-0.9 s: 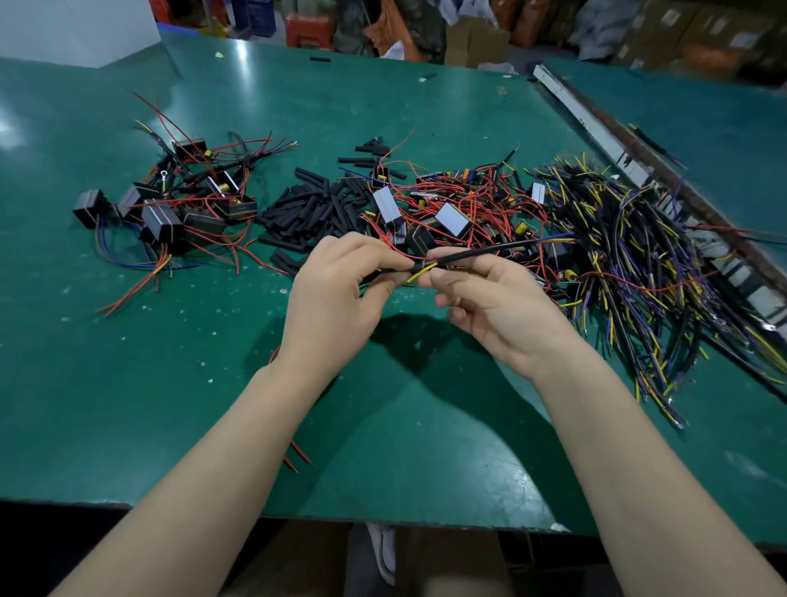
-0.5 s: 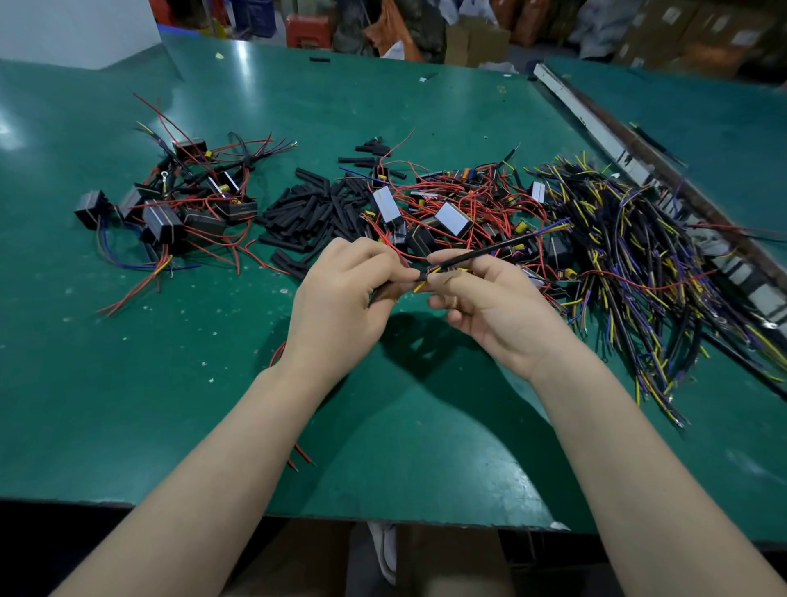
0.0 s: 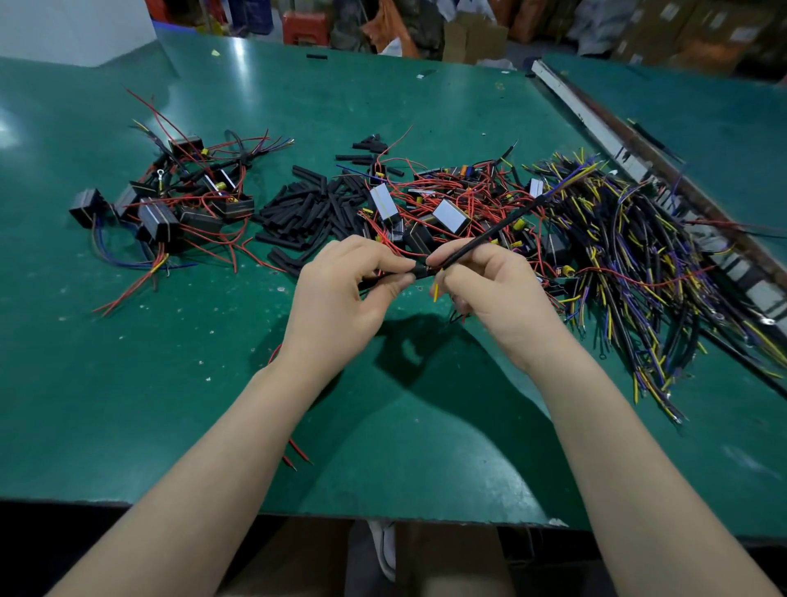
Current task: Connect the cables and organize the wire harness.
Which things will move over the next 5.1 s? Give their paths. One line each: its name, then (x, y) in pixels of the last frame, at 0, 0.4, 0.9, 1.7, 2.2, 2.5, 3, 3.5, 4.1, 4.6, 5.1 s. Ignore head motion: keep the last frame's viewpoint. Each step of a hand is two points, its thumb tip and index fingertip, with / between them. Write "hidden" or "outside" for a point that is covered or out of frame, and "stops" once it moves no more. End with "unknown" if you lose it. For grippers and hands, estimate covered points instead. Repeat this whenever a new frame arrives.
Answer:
black-sleeved wire harness with colored leads: (428, 270) (424, 262) (427, 272) (429, 277) (431, 281) (425, 284) (423, 276) (419, 266) (427, 260) (423, 264) (235, 124)
left hand: (403, 274)/(407, 265) (403, 271)/(407, 257) (404, 275)/(409, 261) (408, 274)/(414, 264) (407, 268)/(416, 267) (403, 272)/(407, 271) (405, 274)/(407, 270) (396, 266)/(397, 262) (391, 261)/(397, 267) (410, 285)/(410, 290) (239, 119)/(253, 132)
right hand: (437, 278)/(428, 264) (426, 268)/(433, 258) (429, 268)/(448, 253) (430, 266)/(445, 251) (429, 262)/(446, 247) (418, 269)/(426, 258) (424, 272)/(424, 252) (429, 255)/(426, 253) (442, 247)/(453, 238) (444, 243)/(448, 233) (423, 275)/(423, 265)

